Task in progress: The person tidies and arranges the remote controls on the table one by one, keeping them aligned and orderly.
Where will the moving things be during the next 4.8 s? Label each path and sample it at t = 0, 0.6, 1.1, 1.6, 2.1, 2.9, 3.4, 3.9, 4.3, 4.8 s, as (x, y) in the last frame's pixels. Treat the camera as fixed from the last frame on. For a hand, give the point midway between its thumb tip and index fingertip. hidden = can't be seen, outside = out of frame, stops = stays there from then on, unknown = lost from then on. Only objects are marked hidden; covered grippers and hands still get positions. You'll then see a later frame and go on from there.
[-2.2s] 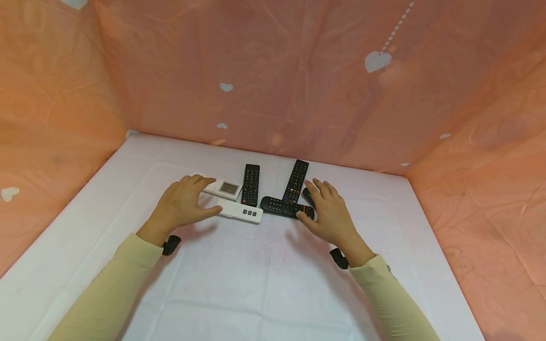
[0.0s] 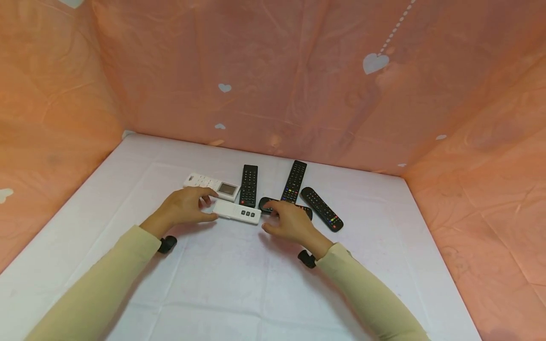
left hand: (213, 208) (215, 210) (214, 211) (214, 211) (214, 212) (217, 218) (222, 221) (225, 224) (227, 227) (230, 233)
right hand: (260, 217) (254, 219) (253, 220) (253, 219) (253, 220) (258, 215) (258, 209) (259, 206) stops

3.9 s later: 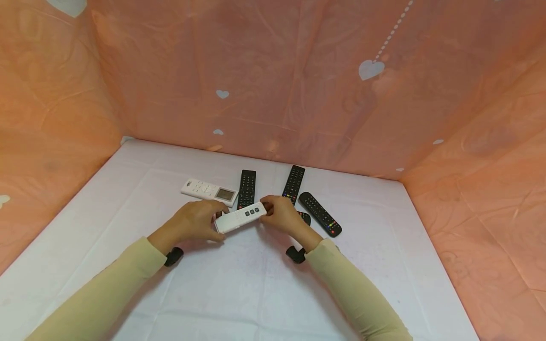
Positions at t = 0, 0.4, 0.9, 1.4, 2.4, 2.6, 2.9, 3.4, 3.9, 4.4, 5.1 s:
slim white remote with three dark buttons: (241, 218) (241, 217) (240, 222) (237, 227) (224, 233) (221, 231) (215, 229) (213, 229) stops
left hand: (222, 229) (225, 232) (228, 238) (224, 242) (212, 242) (209, 241) (204, 238) (202, 239) (200, 241) (200, 219) (193, 191)
right hand: (257, 210) (257, 209) (254, 210) (249, 212) (228, 219) (224, 217) (218, 215) (217, 218) (216, 218) (224, 208) (225, 196)

